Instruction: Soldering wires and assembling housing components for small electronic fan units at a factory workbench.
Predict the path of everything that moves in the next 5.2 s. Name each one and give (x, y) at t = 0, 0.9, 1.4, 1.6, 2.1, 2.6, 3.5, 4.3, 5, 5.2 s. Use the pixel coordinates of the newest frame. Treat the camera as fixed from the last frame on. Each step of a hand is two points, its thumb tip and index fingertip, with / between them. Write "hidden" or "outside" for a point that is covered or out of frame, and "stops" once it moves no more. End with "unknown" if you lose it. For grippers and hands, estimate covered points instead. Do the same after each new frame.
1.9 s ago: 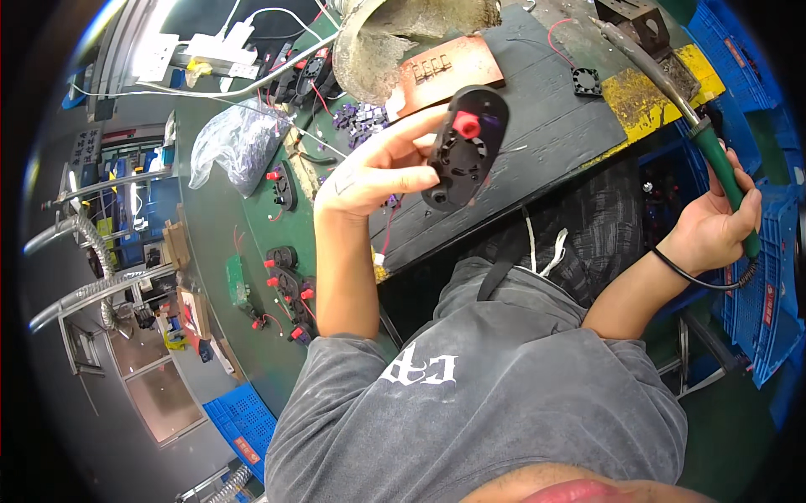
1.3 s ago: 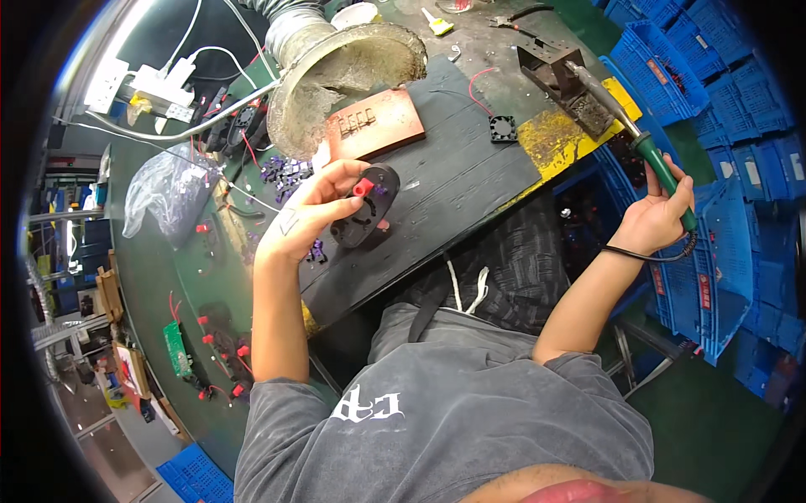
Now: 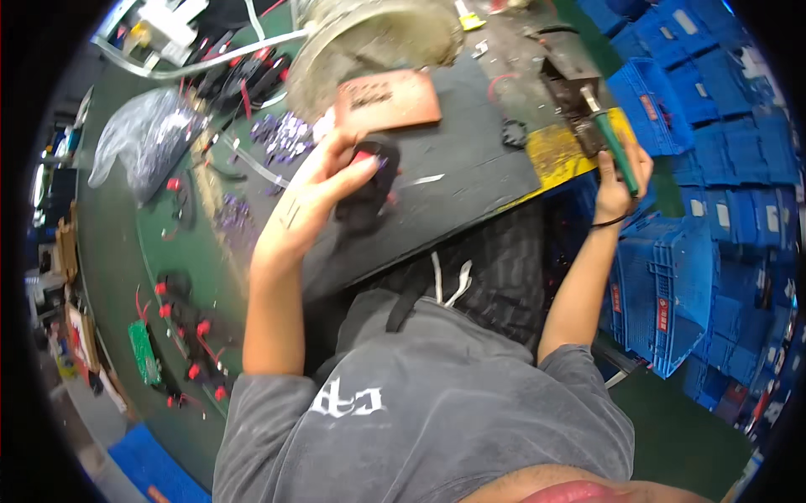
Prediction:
black oval fan housing with red nozzle: (366, 186) (416, 220) (418, 229) (417, 231) (419, 238) (420, 235) (414, 231) (417, 262) (417, 263) (416, 255)
left hand: (374, 164)/(379, 149) (429, 236)/(415, 188) (425, 250)/(416, 205) (422, 250)/(414, 208) (420, 256)/(419, 211) (421, 252)/(418, 212) (415, 244)/(422, 199) (413, 240)/(412, 222) (410, 239)/(412, 228) (412, 228)/(411, 216)
right hand: (608, 152)/(620, 139) (448, 220)/(448, 196) (445, 235)/(449, 225) (444, 236)/(449, 228) (447, 244)/(450, 231) (441, 238)/(445, 226) (448, 230)/(445, 214) (433, 230)/(431, 218) (431, 231)/(430, 222) (437, 228)/(431, 212)

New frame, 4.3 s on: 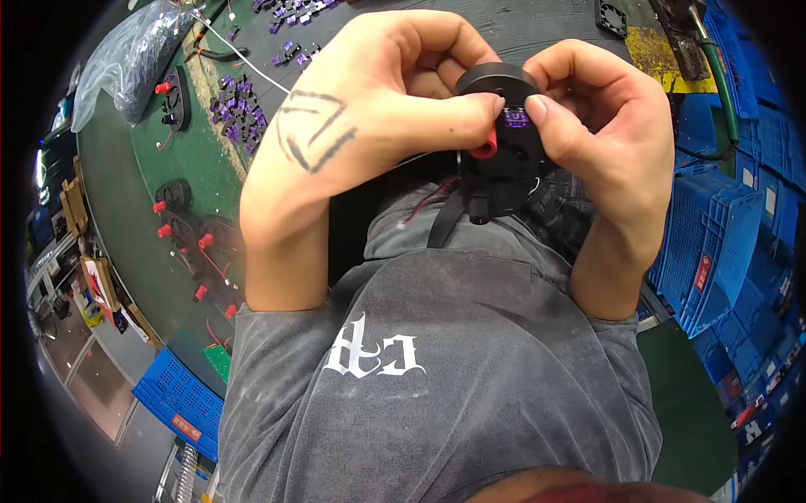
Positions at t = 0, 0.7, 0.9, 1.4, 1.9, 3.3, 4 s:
black oval fan housing with red nozzle: (501, 146) (500, 148) (500, 136) (517, 130) (509, 130) (502, 121) (514, 122)
left hand: (504, 111)/(498, 87) (496, 110)/(497, 95) (504, 93)/(497, 77) (509, 60)/(500, 58) (503, 66)/(490, 65) (492, 61)/(490, 53) (499, 66)/(497, 53)
right hand: (530, 103)/(525, 86) (524, 105)/(522, 93) (535, 102)/(523, 79) (530, 80)/(515, 63) (519, 79)/(510, 67) (520, 84)/(515, 63) (534, 82)/(523, 54)

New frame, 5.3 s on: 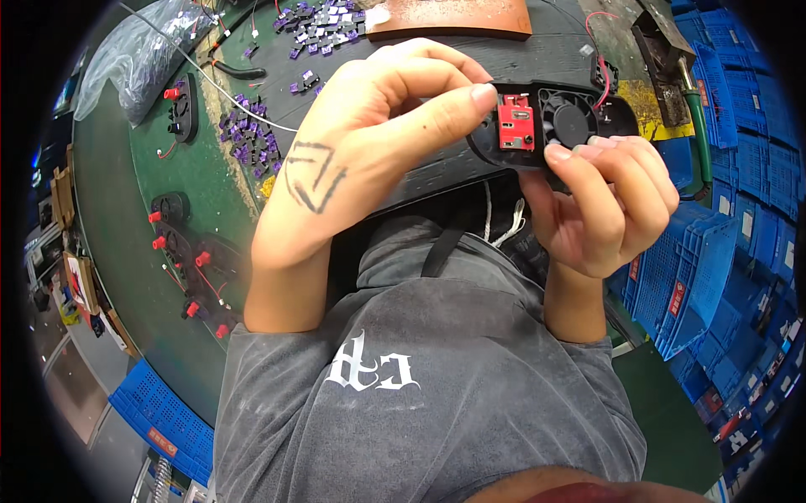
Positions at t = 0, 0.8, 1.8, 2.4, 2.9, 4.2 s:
black oval fan housing with red nozzle: (549, 124) (550, 133) (558, 148) (555, 142) (556, 142) (521, 159)
left hand: (485, 103)/(484, 122) (478, 92)/(501, 95) (491, 112)/(504, 120) (524, 108)/(518, 145) (520, 168)/(524, 104) (508, 204)/(522, 109)
right hand: (522, 166)/(553, 150) (519, 184)/(550, 168) (516, 188)/(553, 178) (548, 139)/(585, 111) (566, 167)/(581, 114) (530, 170)/(543, 135)

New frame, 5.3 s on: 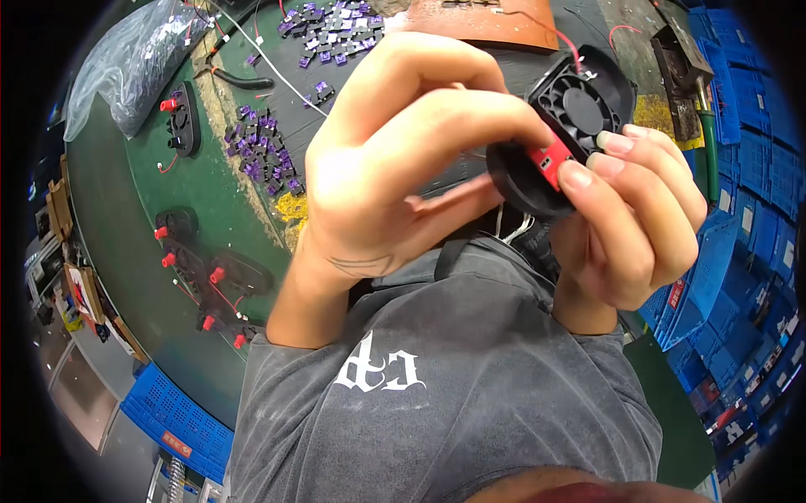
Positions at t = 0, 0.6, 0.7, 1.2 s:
black oval fan housing with red nozzle: (563, 132) (501, 105) (498, 106) (533, 137)
left hand: (507, 175)/(521, 114) (504, 156)/(454, 109) (499, 152)/(448, 108) (514, 203)/(474, 138)
right hand: (556, 172)/(576, 168) (506, 160)/(532, 138) (505, 158)/(530, 136) (530, 176)/(553, 168)

